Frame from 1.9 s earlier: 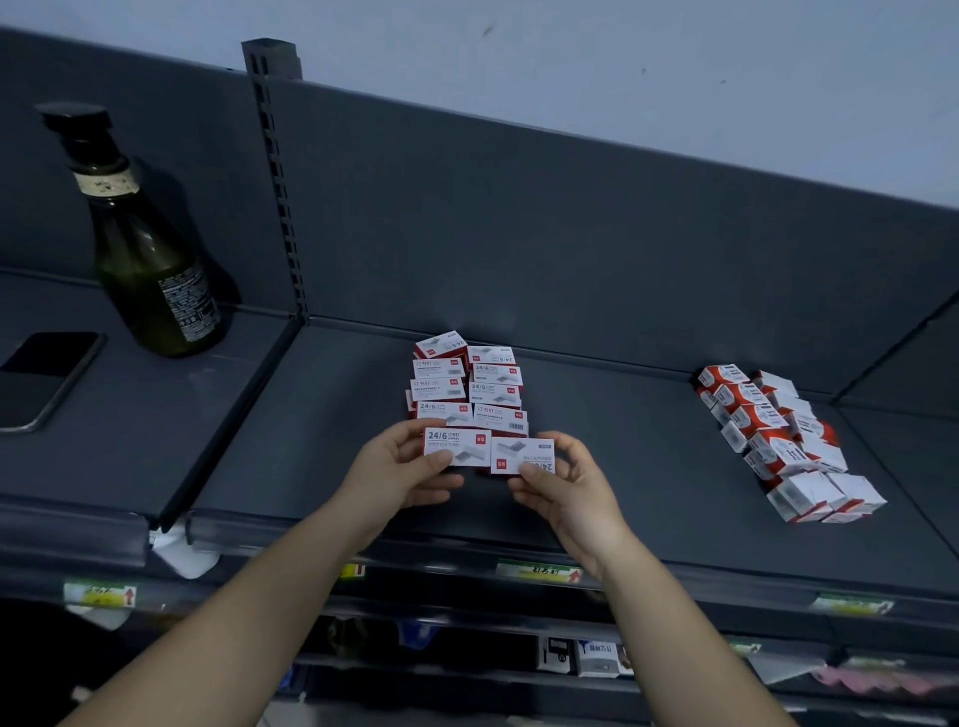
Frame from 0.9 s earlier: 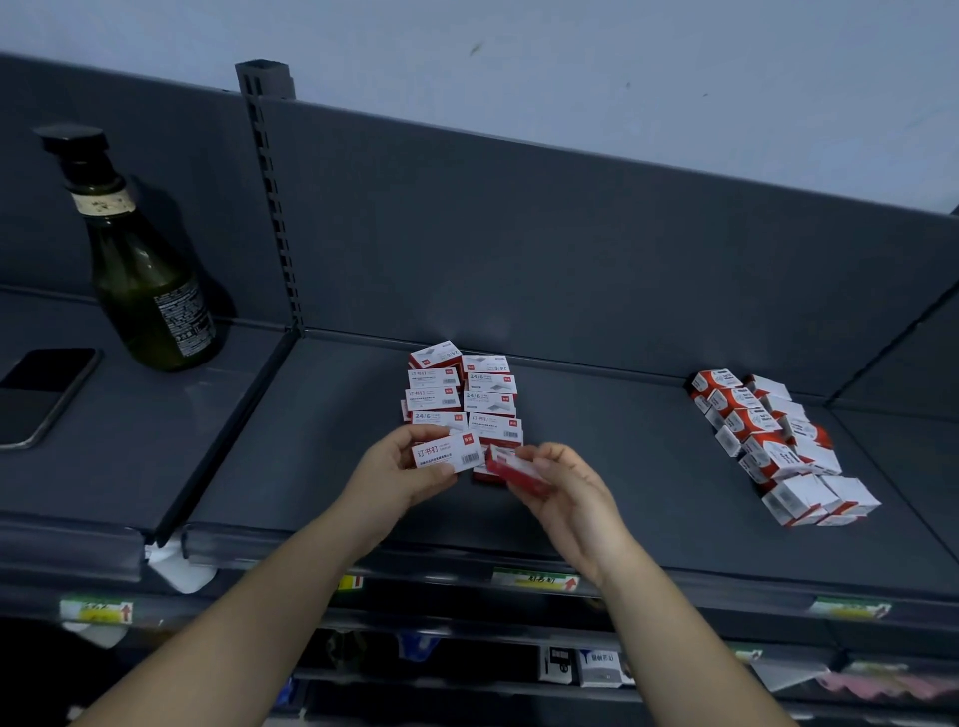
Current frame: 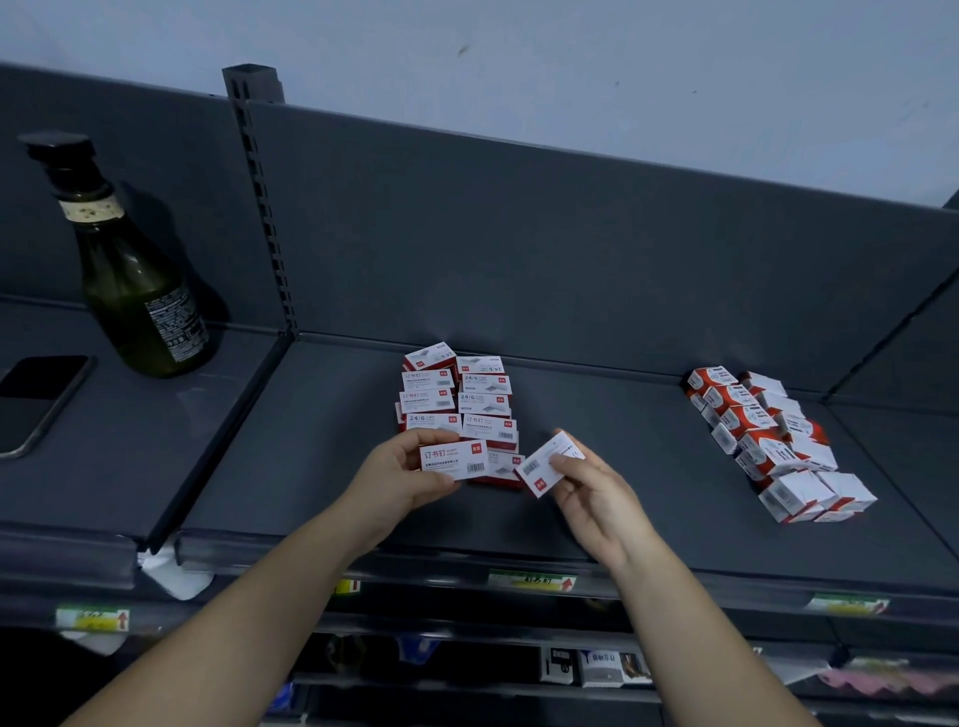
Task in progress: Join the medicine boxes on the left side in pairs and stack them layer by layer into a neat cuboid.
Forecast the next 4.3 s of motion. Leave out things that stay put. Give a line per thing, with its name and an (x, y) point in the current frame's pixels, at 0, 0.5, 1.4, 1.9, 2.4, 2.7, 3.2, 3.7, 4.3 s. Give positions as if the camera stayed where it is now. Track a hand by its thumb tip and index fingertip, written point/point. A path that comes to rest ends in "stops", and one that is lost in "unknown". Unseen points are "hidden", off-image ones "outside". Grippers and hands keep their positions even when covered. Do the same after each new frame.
small red and white box: (454, 459) (454, 460) (496, 499) (499, 518) (498, 526) stops
small red and white box: (548, 463) (532, 475) (558, 511) (559, 526) (558, 532) (558, 535) (562, 533) stops
left hand: (452, 488)/(457, 447) (453, 487)/(458, 449) (493, 502)/(511, 475) (495, 504)/(508, 499) (495, 513)/(512, 511) (498, 512)/(512, 508) (500, 518)/(516, 509) (501, 518)/(517, 510) (495, 544)/(516, 512)
right hand: (549, 462)/(545, 438) (526, 466)/(524, 446) (559, 512)/(540, 483) (566, 514)/(553, 507) (568, 522)/(559, 525) (571, 524)/(558, 525) (573, 522)/(560, 520) (573, 522)/(559, 520) (562, 542)/(557, 528)

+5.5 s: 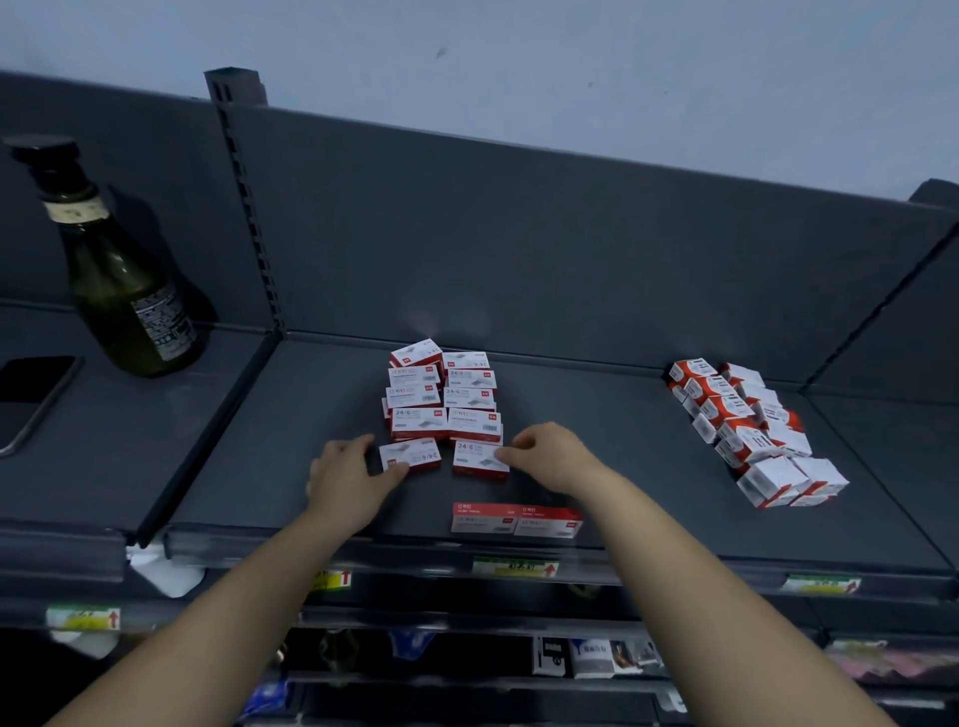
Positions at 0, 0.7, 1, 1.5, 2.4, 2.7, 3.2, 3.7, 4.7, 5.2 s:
small red and white box: (409, 454) (449, 459) (460, 450) (478, 434) (484, 440) (489, 439) (471, 425) (459, 400) (456, 410) (470, 422)
small red and white box: (481, 459) (502, 469) (520, 453) (546, 430) (553, 433) (557, 433) (551, 434) (551, 432) (560, 441) (561, 437)
left hand: (404, 462)/(373, 436) (439, 479)/(433, 449) (447, 469)/(444, 437) (468, 447)/(460, 421) (472, 452)/(464, 427) (472, 452)/(469, 420) (461, 443)/(466, 409) (452, 403)/(466, 396) (457, 396)/(460, 391) (469, 432)/(467, 399)
right hand: (495, 450)/(508, 459) (489, 480)/(503, 448) (510, 471)/(518, 449) (543, 452)/(545, 417) (569, 415)/(550, 440) (571, 416)/(554, 442) (566, 415)/(549, 440) (566, 414)/(546, 440) (574, 423)/(555, 446) (574, 422)/(553, 440)

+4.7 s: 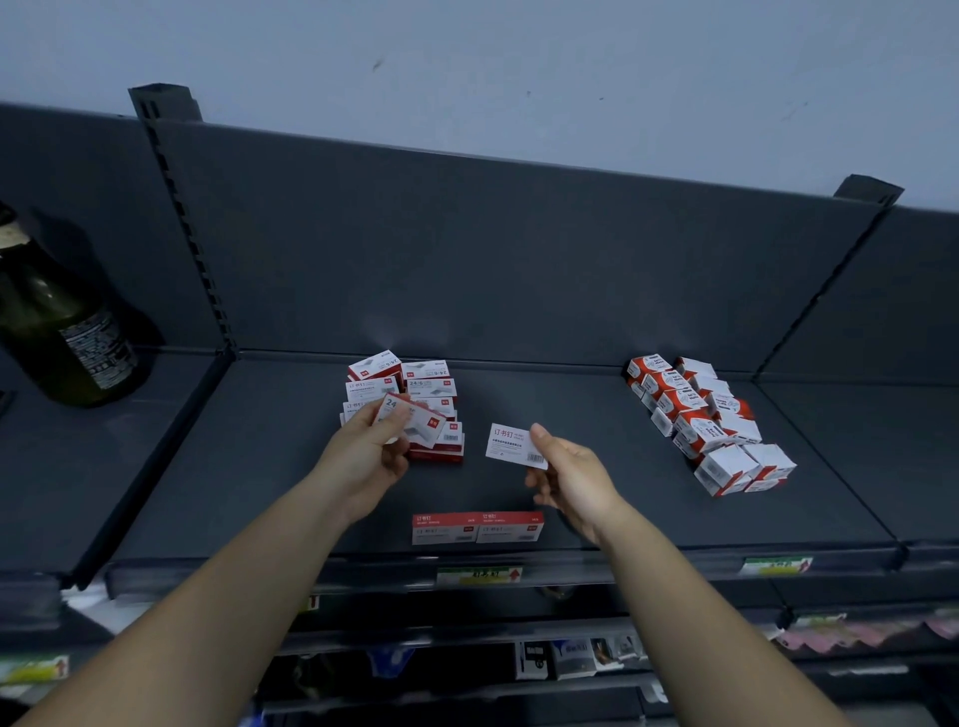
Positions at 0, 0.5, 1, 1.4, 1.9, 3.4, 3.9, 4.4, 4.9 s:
small red and white box: (411, 421) (426, 432) (444, 432) (442, 452) (438, 498) (447, 503) stops
small red and white box: (517, 445) (518, 442) (509, 436) (506, 449) (509, 490) (510, 503) stops
left hand: (410, 407)/(415, 401) (426, 443)/(422, 409) (439, 439)/(432, 414) (438, 453)/(431, 437) (429, 503)/(426, 485) (444, 536)/(449, 495) (446, 531)/(450, 491) (437, 514)/(445, 474) (373, 449)/(364, 410)
right hand: (530, 427)/(513, 450) (530, 426)/(511, 445) (521, 415)/(502, 439) (517, 436)/(501, 449) (514, 485)/(507, 484) (508, 533)/(501, 500) (505, 530)/(500, 499) (517, 492)/(508, 473) (447, 444)/(458, 422)

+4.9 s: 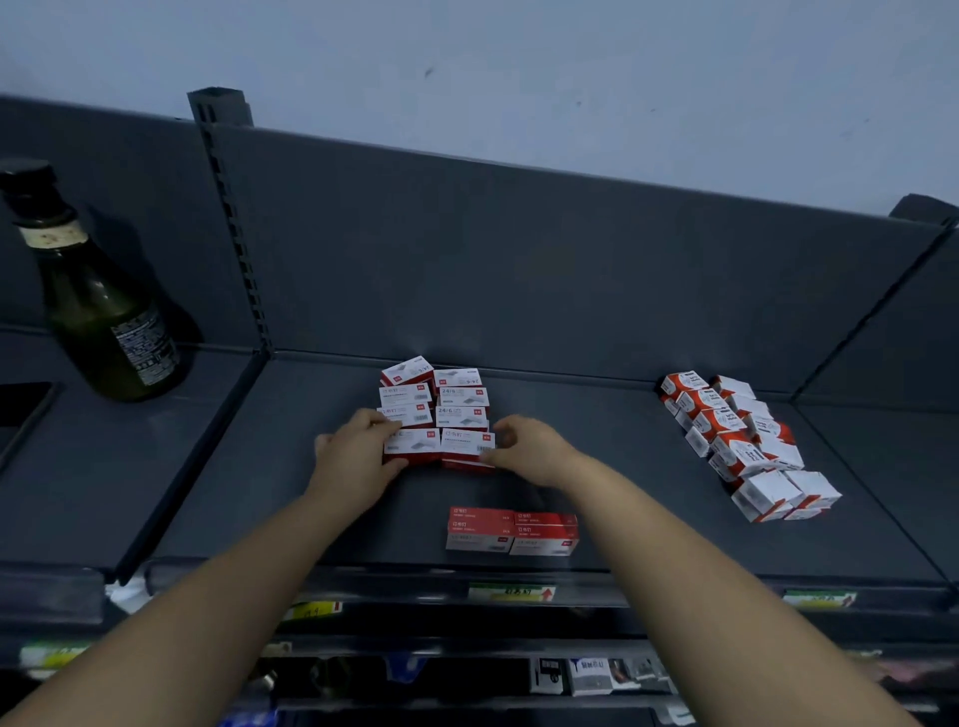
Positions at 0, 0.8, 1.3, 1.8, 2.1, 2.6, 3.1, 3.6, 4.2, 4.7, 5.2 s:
small red and white box: (412, 441) (459, 409) (501, 404) (499, 395) (491, 390) (489, 407) (493, 406) (488, 442) (478, 489) (483, 497) (483, 500)
small red and white box: (468, 442) (525, 414) (571, 404) (574, 406) (566, 413) (560, 415) (562, 416) (556, 446) (543, 495) (545, 499) (545, 504)
left hand: (406, 457)/(397, 417) (453, 435)/(452, 396) (496, 430)/(496, 388) (491, 386)/(498, 388) (486, 398)/(491, 366) (484, 439)/(492, 385) (486, 417)/(488, 379) (484, 455)/(493, 421) (469, 479)/(483, 477) (466, 480)/(486, 484) (470, 485)/(487, 485)
right hand: (480, 455)/(491, 433) (539, 425)/(540, 401) (576, 420)/(585, 396) (580, 419)/(589, 397) (574, 424)/(581, 401) (569, 428)/(575, 403) (573, 424)/(581, 403) (564, 451)/(577, 436) (549, 491)/(543, 481) (559, 495)/(546, 492) (562, 494)/(543, 498)

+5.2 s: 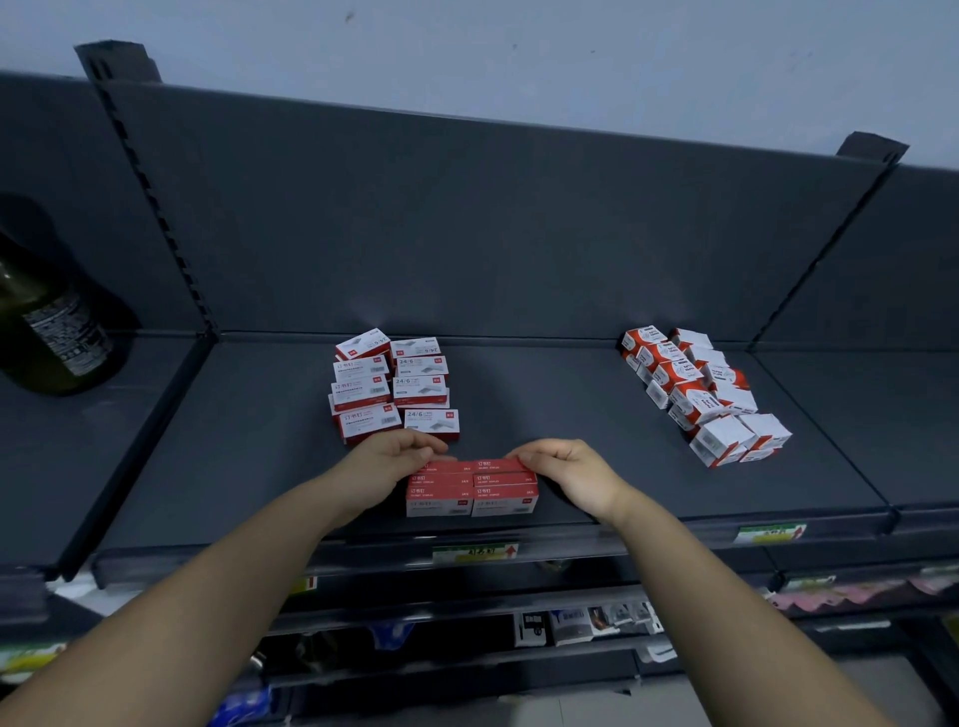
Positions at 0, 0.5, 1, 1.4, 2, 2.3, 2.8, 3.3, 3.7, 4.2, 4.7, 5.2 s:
small red and white box: (369, 421) (369, 421) (369, 421) (370, 420) (368, 420) (364, 428) (372, 417) (437, 373) (454, 372) (445, 370) (447, 380) (444, 435)
small red and white box: (432, 423) (432, 423) (432, 423) (432, 423) (430, 428) (446, 428) (454, 405) (505, 377) (532, 382) (515, 369) (513, 379) (506, 432)
left hand: (428, 452)/(446, 451) (428, 449)/(444, 450) (400, 432)/(412, 426) (362, 429)/(327, 418) (363, 416)/(329, 410) (358, 427)/(335, 422) (359, 422)/(346, 407) (420, 374)/(431, 363) (437, 372)/(446, 362) (427, 372)/(437, 359) (426, 386)/(436, 358) (421, 444)/(432, 423)
right hand: (521, 454)/(503, 459) (519, 455)/(502, 460) (528, 435)/(513, 434) (462, 415)/(471, 410) (435, 436)/(460, 423) (452, 433)/(474, 421) (468, 409)/(480, 400) (524, 367)/(526, 364) (541, 358)/(541, 356) (512, 375)/(522, 345) (508, 381)/(506, 361) (501, 432)/(499, 414)

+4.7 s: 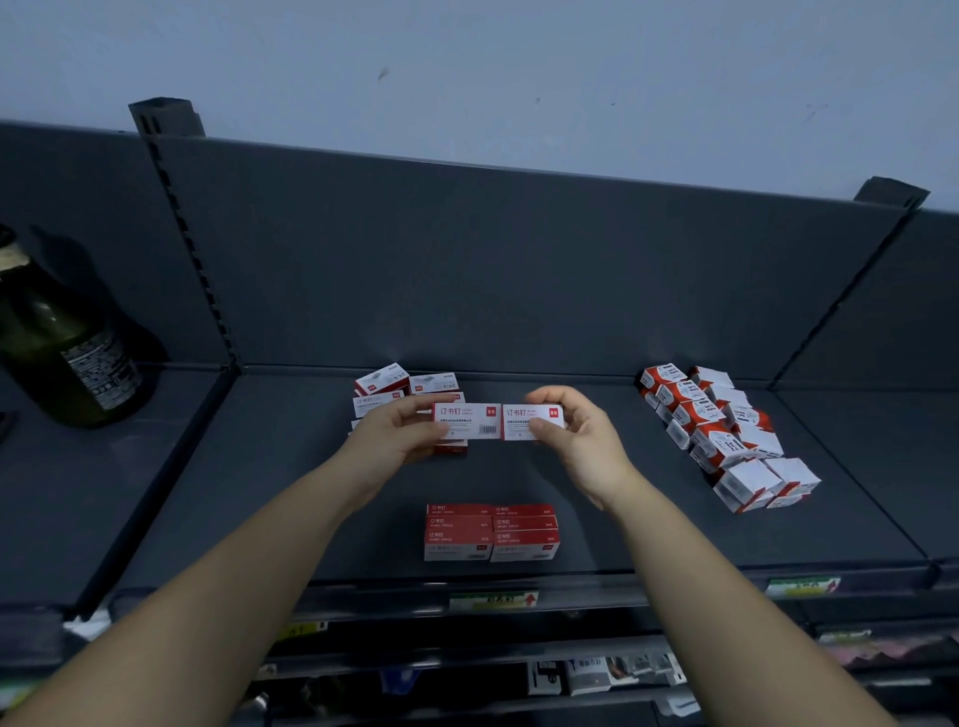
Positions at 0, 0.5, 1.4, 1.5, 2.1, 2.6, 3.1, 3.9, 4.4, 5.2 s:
small red and white box: (468, 421) (463, 475) (464, 491) stops
small red and white box: (533, 421) (526, 473) (523, 490) (521, 494) stops
small red and white box: (379, 427) (379, 427) (379, 427) (379, 427) (379, 427) (379, 427) (383, 427) (385, 431) (414, 416) (471, 425)
small red and white box: (437, 424) (437, 424) (437, 424) (437, 424) (437, 424) (437, 424) (435, 424) (436, 425) (479, 408) (538, 428)
left hand: (447, 427)/(457, 399) (440, 484)/(451, 463) (451, 486)/(461, 479) (449, 487)/(460, 480) (451, 492)/(460, 488) (432, 477)/(447, 460) (371, 436)/(344, 435) (375, 435)/(359, 422) (402, 417)/(395, 392) (461, 430)/(451, 407)
right hand: (528, 423)/(527, 403) (520, 474)/(518, 455) (542, 486)/(525, 478) (539, 490)/(521, 483) (534, 493)/(517, 489) (548, 474)/(530, 459) (446, 426)/(463, 407) (431, 432)/(449, 432) (484, 413)/(496, 405) (543, 432)/(543, 414)

